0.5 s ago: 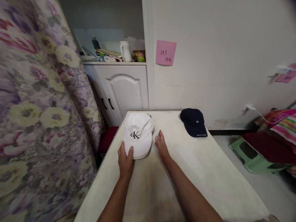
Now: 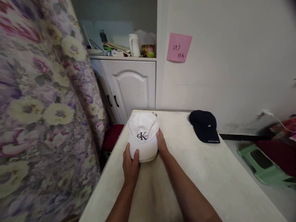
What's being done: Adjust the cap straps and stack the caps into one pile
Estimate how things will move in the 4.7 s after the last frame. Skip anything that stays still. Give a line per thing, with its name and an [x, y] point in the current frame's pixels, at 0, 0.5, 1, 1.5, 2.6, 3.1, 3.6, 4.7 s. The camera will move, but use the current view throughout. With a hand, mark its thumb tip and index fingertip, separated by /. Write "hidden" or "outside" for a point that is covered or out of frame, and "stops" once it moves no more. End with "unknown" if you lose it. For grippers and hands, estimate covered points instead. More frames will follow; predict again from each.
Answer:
navy baseball cap: [204, 126] [204, 126] [204, 126] [205, 122] [192, 163] [191, 176] [186, 175] outside
left hand: [136, 150]/[128, 143] [133, 148]/[127, 142] [136, 147]/[129, 141] [134, 146]/[126, 142] [133, 150]/[125, 145] [162, 172]/[164, 167] [166, 155]/[171, 152] outside
right hand: [157, 131]/[157, 126] [152, 144]/[158, 134] [181, 146]/[181, 142] [218, 138]/[214, 136] [208, 202]/[211, 201] [215, 219]/[212, 219] outside/[207, 219] [249, 219]/[239, 207]

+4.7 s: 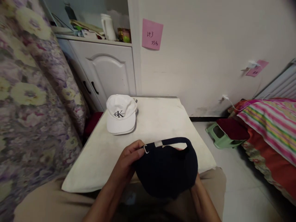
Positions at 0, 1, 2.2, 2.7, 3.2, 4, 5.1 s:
navy baseball cap: [166, 168] [171, 198] [164, 196] [166, 196] [164, 188] [161, 188] [152, 151]
left hand: [145, 150]/[143, 156] [159, 168]/[157, 174] [154, 170]/[155, 171] [161, 177]/[160, 184] [154, 170]/[151, 177] [142, 154]/[144, 162] [139, 132]/[143, 130]
right hand: [181, 153]/[179, 150] [165, 177]/[166, 171] [166, 174]/[162, 170] [161, 176]/[162, 177] [167, 158]/[170, 163] [182, 185]/[182, 188] [169, 133]/[164, 131]

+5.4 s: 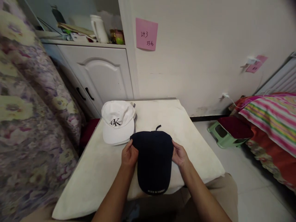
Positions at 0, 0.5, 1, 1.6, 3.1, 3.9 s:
navy baseball cap: [154, 160] [158, 158] [154, 168] [144, 131] [115, 123] [115, 122]
left hand: [134, 139]/[137, 134] [142, 144]/[148, 141] [139, 155]/[142, 154] [130, 138]/[133, 130] [103, 139]/[100, 137] [117, 143]/[106, 135]
right hand: [170, 141]/[168, 139] [173, 138]/[170, 138] [171, 175]/[165, 166] [161, 136]/[159, 128] [134, 133]/[134, 134] [134, 140]/[134, 136]

